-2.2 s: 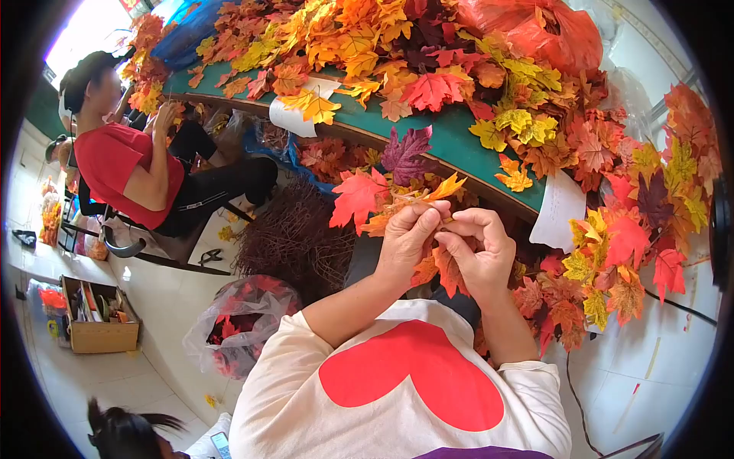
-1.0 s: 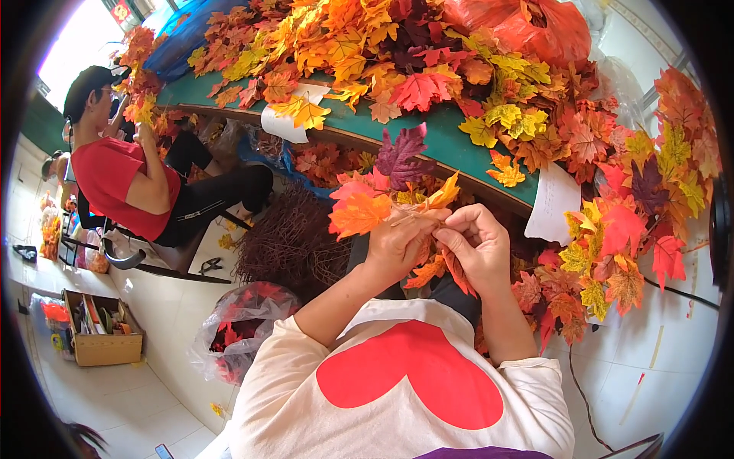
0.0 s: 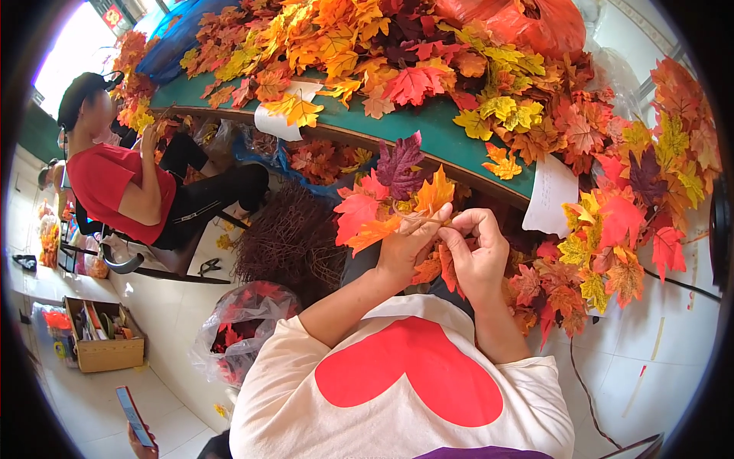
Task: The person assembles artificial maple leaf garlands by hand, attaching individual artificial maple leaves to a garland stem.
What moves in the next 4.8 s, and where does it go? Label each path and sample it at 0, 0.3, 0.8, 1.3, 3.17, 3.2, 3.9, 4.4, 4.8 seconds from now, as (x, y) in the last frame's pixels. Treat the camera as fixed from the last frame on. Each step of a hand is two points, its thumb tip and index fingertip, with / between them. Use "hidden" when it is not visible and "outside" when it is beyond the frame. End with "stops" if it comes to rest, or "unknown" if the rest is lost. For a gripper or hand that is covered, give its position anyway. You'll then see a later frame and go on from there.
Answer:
maple leaf garland stem: (396, 200) (396, 200) (396, 197) (420, 223) (409, 217) (408, 215) (378, 196) (357, 193) (391, 192)
orange-red veined leaf sprig: (440, 267) (437, 266) (440, 264) (399, 201) (429, 235) (428, 236) (341, 169) (322, 168) (352, 154)
yellow maple leaf sprig: (294, 109) (294, 109) (294, 109) (294, 109) (294, 109) (294, 109) (294, 109) (303, 112) (459, 149)
left hand: (436, 239)/(447, 208) (434, 235)/(444, 207) (437, 228)/(445, 201) (404, 204)/(415, 195) (408, 205)/(414, 208) (410, 206)/(416, 210) (352, 186)/(365, 182) (327, 188)/(339, 181) (367, 176)/(379, 169)
right hand: (444, 228)/(457, 225) (442, 228)/(454, 222) (446, 225)/(456, 216) (452, 198)/(442, 182) (400, 209)/(393, 208) (401, 208)/(394, 209) (323, 108)/(316, 105) (304, 93)/(303, 91) (500, 129)/(497, 123)

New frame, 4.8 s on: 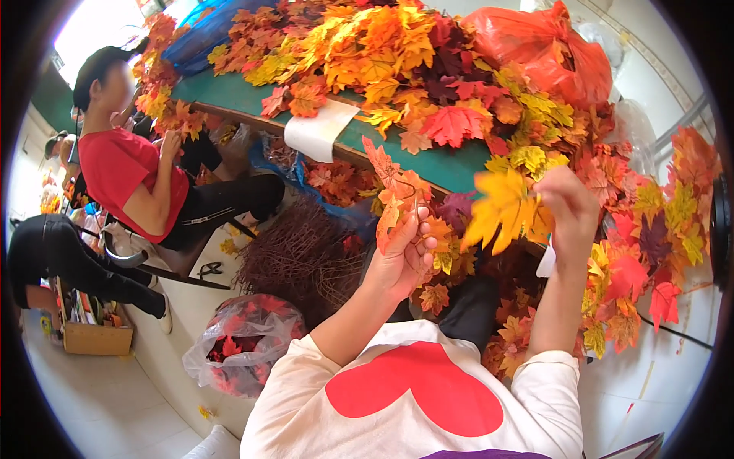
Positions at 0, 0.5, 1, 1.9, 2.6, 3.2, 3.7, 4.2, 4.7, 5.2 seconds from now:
maple leaf garland stem: (430, 235) (443, 229) (443, 232) (444, 233) (447, 242) (454, 269) (452, 241) (450, 245) (450, 241) (444, 228)
orange-red veined leaf sprig: (396, 193) (412, 225) (414, 237) (419, 247) (435, 251) (428, 227) (422, 205) (428, 211) (417, 228) (415, 228)
yellow maple leaf sprig: (505, 207) (471, 296) (469, 299) (475, 303) (468, 307) (422, 232) (407, 250) (401, 247) (430, 265) (467, 230)
left hand: (409, 217)/(420, 211) (447, 247)/(444, 237) (448, 257)/(448, 252) (453, 265)/(453, 254) (449, 275)/(453, 262) (445, 240)/(451, 242) (436, 242)/(441, 239) (433, 238)/(438, 239) (389, 251)/(395, 252) (436, 251)/(436, 250)
right hand: (543, 193)/(542, 187) (472, 264)/(471, 258) (468, 267)/(471, 258) (467, 271)/(468, 263) (469, 265)/(469, 263) (468, 233)/(456, 228) (458, 267)/(452, 265) (468, 259)/(467, 257) (469, 253)/(468, 249) (445, 257)/(447, 250)

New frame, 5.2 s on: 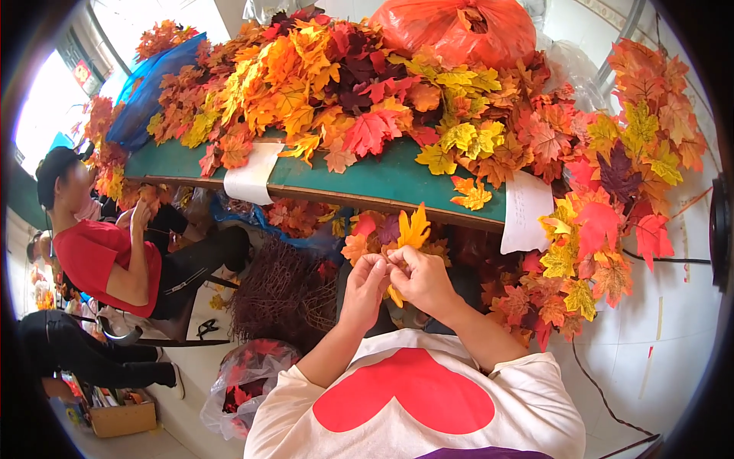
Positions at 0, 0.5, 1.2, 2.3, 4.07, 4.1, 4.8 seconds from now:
maple leaf garland stem: (384, 239) (392, 250) (390, 257) (405, 253) (389, 243) stops
orange-red veined leaf sprig: (356, 247) (370, 251) (336, 259) (352, 258) hidden hidden hidden
yellow maple leaf sprig: (411, 233) (411, 249) (397, 256) (406, 276) hidden hidden hidden
left hand: (382, 264)/(384, 262) (383, 265)/(387, 260) (383, 277)/(382, 271) (382, 273)/(383, 268) (391, 250)/(395, 241) (393, 251)/(398, 241) (401, 261)/(405, 251)
right hand: (393, 267)/(394, 259) (439, 232)/(438, 218) (507, 155)/(513, 154) (525, 141)/(524, 136) (435, 265)/(422, 249) (428, 267)/(415, 250) (429, 270)/(427, 246)

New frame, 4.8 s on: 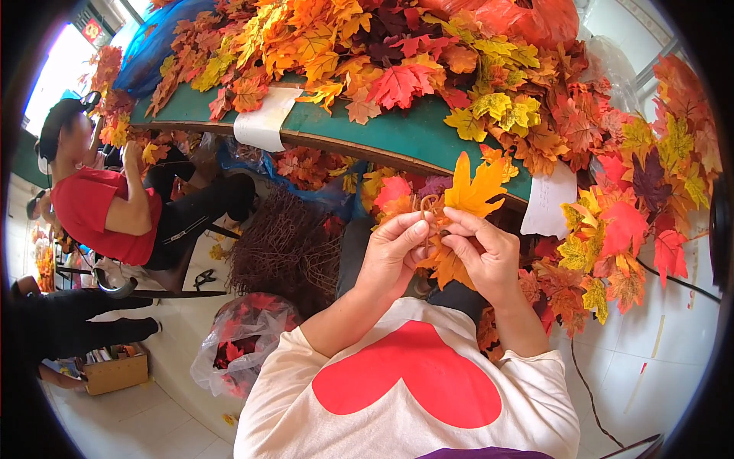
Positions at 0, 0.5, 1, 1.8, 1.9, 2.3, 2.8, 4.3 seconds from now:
maple leaf garland stem: (413, 207) (414, 208) (420, 207) (417, 208) (420, 213) (420, 216) (421, 214) (429, 212)
yellow maple leaf sprig: hidden hidden hidden hidden hidden (442, 256) (446, 241) (453, 222)
golden orange leaf sprig: (461, 220) (463, 225) (466, 230) (459, 220) (457, 218) (458, 211) (463, 205) (443, 173)
left hand: (421, 224)/(427, 214) (423, 228)/(429, 222) (424, 227)/(434, 227) (429, 229)/(438, 219) (427, 221)/(438, 208) (424, 223)/(431, 212) (437, 249)/(440, 241) (435, 232)/(447, 226)
right hand: (450, 238)/(452, 212) (446, 240)/(447, 214) (445, 245)/(444, 226) (448, 231)/(444, 214) (452, 220)/(444, 207) (451, 205)/(442, 195) (458, 202)/(447, 189) (462, 210)/(461, 192)

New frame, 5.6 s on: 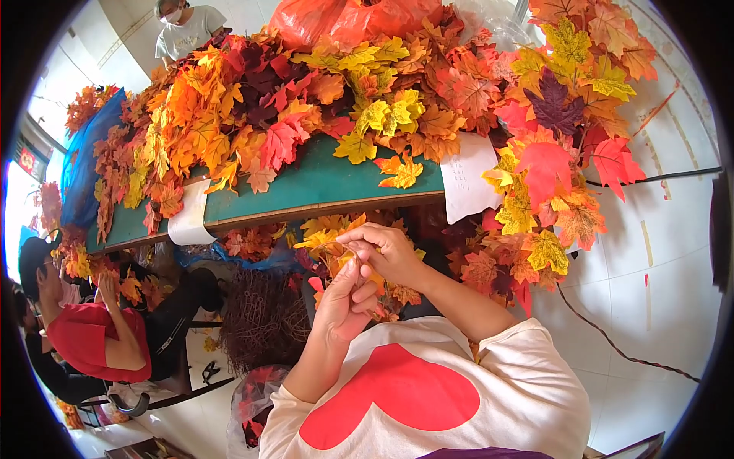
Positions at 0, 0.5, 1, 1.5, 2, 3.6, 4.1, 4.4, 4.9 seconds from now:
maple leaf garland stem: (353, 258) (349, 255) (321, 263) (311, 259) (318, 258) (296, 272) (298, 271) (302, 270) (311, 263)
golden orange leaf sprig: (327, 235) (310, 235) (295, 239) (289, 243) (296, 237) (274, 273) (281, 272) (284, 268) (292, 274)
red and purple leaf sprig: hidden hidden (291, 92) (291, 92) (292, 89) (381, 302) (398, 303) (379, 305) (372, 304)
left hand: (349, 263)/(362, 253) (336, 257)/(343, 253) (325, 260)/(333, 256) (319, 262)/(329, 257) (328, 258)/(338, 252) (336, 262)/(342, 256) (350, 269)/(353, 259) (346, 268)/(344, 255) (345, 271)/(343, 257)
right hand: (357, 243)/(346, 237) (401, 168)/(395, 164) (308, 118)/(307, 113) (270, 115)/(274, 113) (287, 75)/(286, 73) (354, 273)/(362, 259) (362, 272)/(366, 260) (355, 265)/(360, 258) (355, 264)/(353, 258)

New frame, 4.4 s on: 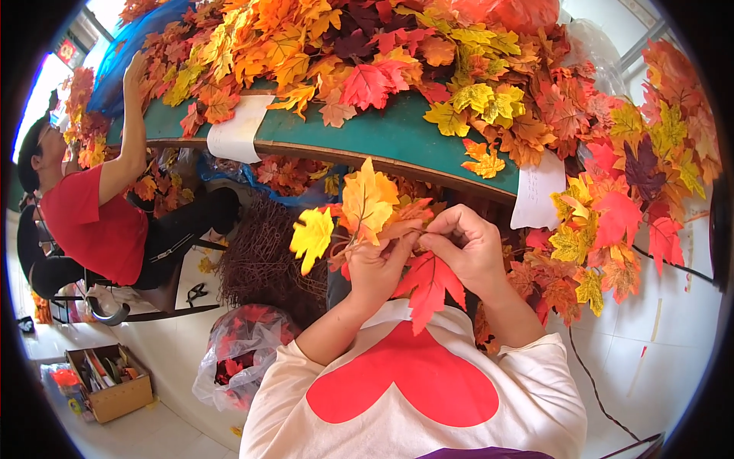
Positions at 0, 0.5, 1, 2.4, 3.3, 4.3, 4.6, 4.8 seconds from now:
maple leaf garland stem: (365, 224) (377, 219) (388, 205) (399, 226) (410, 238) (412, 208) (407, 216) (401, 216)
golden orange leaf sprig: (344, 216) (350, 224) (375, 187) (392, 185) hidden (399, 168) (395, 163) (394, 175)
red and purple leaf sprig: (429, 285) (421, 281) (391, 250) (363, 234) (368, 201) (343, 184) (336, 186) (347, 198)
coral orange leaf sprig: hidden hidden hidden hidden hidden (583, 107) (446, 194) (426, 256)
left hand: (412, 237)/(415, 223) (406, 239)/(411, 225) (387, 216)/(395, 205) (377, 225)/(387, 230) (396, 228)/(403, 216) (377, 204)/(388, 194) (376, 203)/(386, 189) (385, 212)/(390, 198)
right hand: (427, 238)/(434, 232) (425, 236)/(426, 229) (428, 218)/(410, 217) (403, 233)/(411, 219) (392, 197)/(393, 180) (598, 97)/(600, 94) (463, 180)/(465, 176) (410, 224)/(416, 210)

